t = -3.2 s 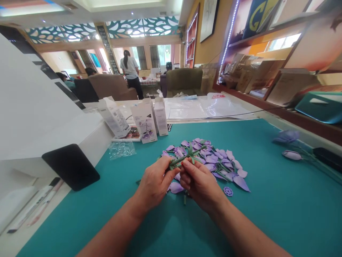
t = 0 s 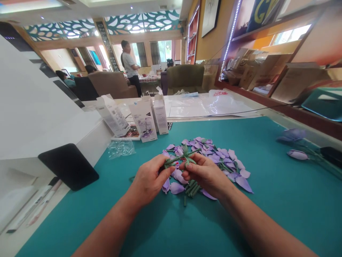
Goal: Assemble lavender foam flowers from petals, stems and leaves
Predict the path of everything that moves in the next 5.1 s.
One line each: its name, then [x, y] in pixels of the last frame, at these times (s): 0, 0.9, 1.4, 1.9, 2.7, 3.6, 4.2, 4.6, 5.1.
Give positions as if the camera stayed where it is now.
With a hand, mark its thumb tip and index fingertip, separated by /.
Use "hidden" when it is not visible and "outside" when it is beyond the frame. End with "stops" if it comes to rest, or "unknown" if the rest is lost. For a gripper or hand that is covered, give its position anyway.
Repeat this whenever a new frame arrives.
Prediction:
long green flower stem with sepals: [170, 162] [173, 166] [175, 169] [172, 165] [171, 165] [172, 161] [169, 162] [160, 156] [140, 154]
left hand: [173, 166]/[169, 173] [176, 170]/[172, 178] [177, 173]/[173, 182] [175, 169]/[171, 177] [177, 169]/[174, 174] [176, 171]/[172, 163] [171, 164]/[173, 162] [163, 159]/[165, 158] [148, 151]/[151, 150]
right hand: [185, 164]/[183, 161] [187, 165]/[183, 167] [189, 171]/[186, 173] [184, 169]/[180, 164] [180, 170]/[180, 168] [182, 166]/[182, 162] [185, 160]/[183, 159] [203, 147]/[199, 148] [189, 168]/[185, 170]

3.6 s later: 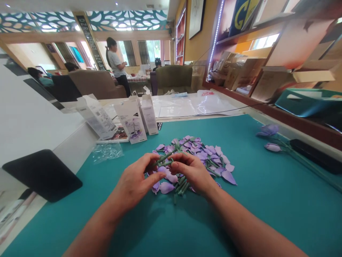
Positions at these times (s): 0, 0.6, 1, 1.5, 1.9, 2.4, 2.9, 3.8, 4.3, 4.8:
long green flower stem with sepals: [159, 161] [157, 162] [149, 157] [128, 156] [122, 161] [122, 163] [114, 175] stops
small lavender inner petal: hidden hidden [145, 170] [145, 170] [145, 170] [145, 170] [145, 170] [145, 172] [144, 170] [150, 163]
left hand: [164, 171]/[161, 163] [159, 165]/[161, 163] [151, 160]/[154, 159] [136, 153]/[140, 152] [131, 158]/[133, 158] [130, 159]/[131, 159] [142, 155]/[139, 165] [145, 166]/[147, 166] [144, 166]/[146, 166] [149, 163]/[151, 163]
right hand: [170, 165]/[170, 162] [173, 159]/[171, 159] [190, 146]/[187, 147] [178, 167]/[175, 169] [172, 177]/[171, 181] [177, 169]/[174, 171] [187, 150]/[183, 151] [172, 167]/[174, 171] [169, 164]/[169, 163] [175, 154]/[175, 150]

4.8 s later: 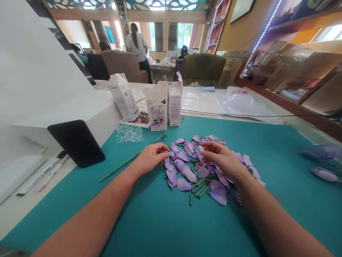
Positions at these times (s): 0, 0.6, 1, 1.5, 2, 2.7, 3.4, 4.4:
small lavender inner petal: [170, 154] [171, 160] [172, 160] [173, 162] [176, 164] [179, 163] [179, 161] [178, 163]
small pale lavender inner petal: hidden hidden hidden hidden [191, 151] [181, 159] [183, 161] [181, 164]
left hand: [170, 155]/[171, 155] [174, 159]/[175, 158] [174, 159]/[176, 159] [176, 160]/[176, 159] [179, 161]/[180, 159] [184, 161]/[183, 159] [185, 164]/[179, 161] [184, 166]/[181, 166]
right hand: [200, 152]/[198, 147] [201, 151]/[197, 149] [187, 146]/[187, 148] [189, 147]/[186, 146] [192, 149]/[196, 149] [183, 163]/[188, 164] [182, 166]/[188, 162] [179, 169]/[182, 168]

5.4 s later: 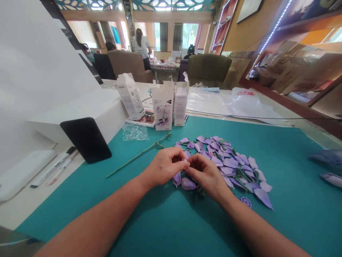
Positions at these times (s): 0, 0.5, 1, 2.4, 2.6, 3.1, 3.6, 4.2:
long green flower stem with sepals: [140, 154] [140, 154] [140, 154] [157, 147] [166, 149] [184, 148] [192, 155] [195, 156]
small lavender inner petal: [185, 161] [188, 156] [188, 157] [198, 152] [206, 149] [218, 153] [225, 161] [223, 164]
small pale lavender inner petal: [186, 162] [194, 156] [193, 158] [199, 153] [207, 148] [218, 152] [225, 159] [224, 162]
left hand: [187, 164]/[186, 165] [185, 152]/[185, 164] [191, 163]/[189, 172] [175, 142]/[173, 145] [183, 141]/[179, 144] [195, 156]/[194, 149] [205, 163]/[199, 158] [202, 163]/[195, 162]
right hand: [181, 168]/[187, 167] [194, 158]/[193, 153] [191, 159]/[191, 159] [197, 154]/[197, 149] [205, 149]/[199, 145] [217, 155]/[212, 154] [231, 161]/[221, 158] [224, 165]/[221, 162]

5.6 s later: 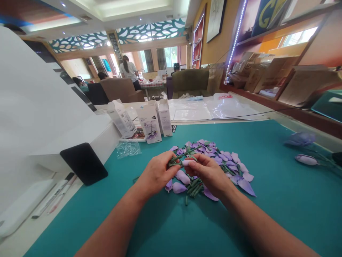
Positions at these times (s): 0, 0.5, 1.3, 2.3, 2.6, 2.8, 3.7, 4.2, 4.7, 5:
long green flower stem with sepals: [171, 162] [173, 160] [164, 153] [156, 151] [145, 150] [144, 151] [165, 174] [165, 174] [167, 174] [168, 175]
small lavender inner petal: [188, 163] [189, 163] [180, 154] [177, 149] [168, 141] [160, 137] [172, 145] [174, 144] stops
small pale lavender inner petal: [189, 163] [189, 163] [180, 153] [177, 148] [168, 141] [161, 137] [173, 145] [175, 145] stops
curved lavender outer petal: hidden hidden hidden hidden [185, 161] [180, 152] stops
left hand: [179, 166]/[173, 170] [179, 165]/[174, 169] [172, 158]/[169, 159] [168, 153]/[165, 154] [158, 148]/[154, 148] [154, 145]/[152, 147] [167, 153]/[167, 155] [169, 153]/[168, 156] stops
right hand: [189, 162]/[189, 163] [188, 162]/[189, 164] [193, 165]/[190, 166] [187, 170]/[180, 170] [185, 162]/[182, 162] [183, 152]/[180, 155] stops

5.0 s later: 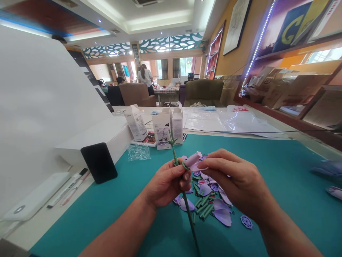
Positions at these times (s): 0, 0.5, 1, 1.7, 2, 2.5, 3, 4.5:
long green flower stem with sepals: [183, 188] [181, 187] [182, 187] [174, 181] [170, 176] [164, 168] [164, 167] [166, 166]
small lavender inner petal: [192, 158] [188, 153] [192, 156] [190, 153] [189, 153] [188, 154] [190, 154] [192, 156]
small pale lavender inner petal: [193, 159] [188, 153] [192, 156] [190, 154] [190, 154] [189, 155] [191, 155] [193, 157]
curved lavender outer petal: [198, 166] [194, 158] [199, 161] [197, 158] [192, 159] [190, 158] [191, 158] [194, 160]
broad lavender outer petal: hidden hidden hidden [218, 165] [204, 163] [195, 162] stops
left hand: [188, 166]/[185, 169] [185, 163]/[180, 164] [188, 164]/[182, 164] [184, 162]/[179, 163] [182, 162]/[177, 165] [179, 162]/[175, 166] [181, 164]/[176, 167] [181, 166]/[177, 167]
right hand: [204, 167]/[196, 169] [219, 176]/[219, 182] [227, 192]/[226, 197] [221, 174]/[218, 162] [207, 169]/[208, 168] [202, 166]/[201, 169] [202, 165]/[201, 170] [204, 165]/[199, 168]

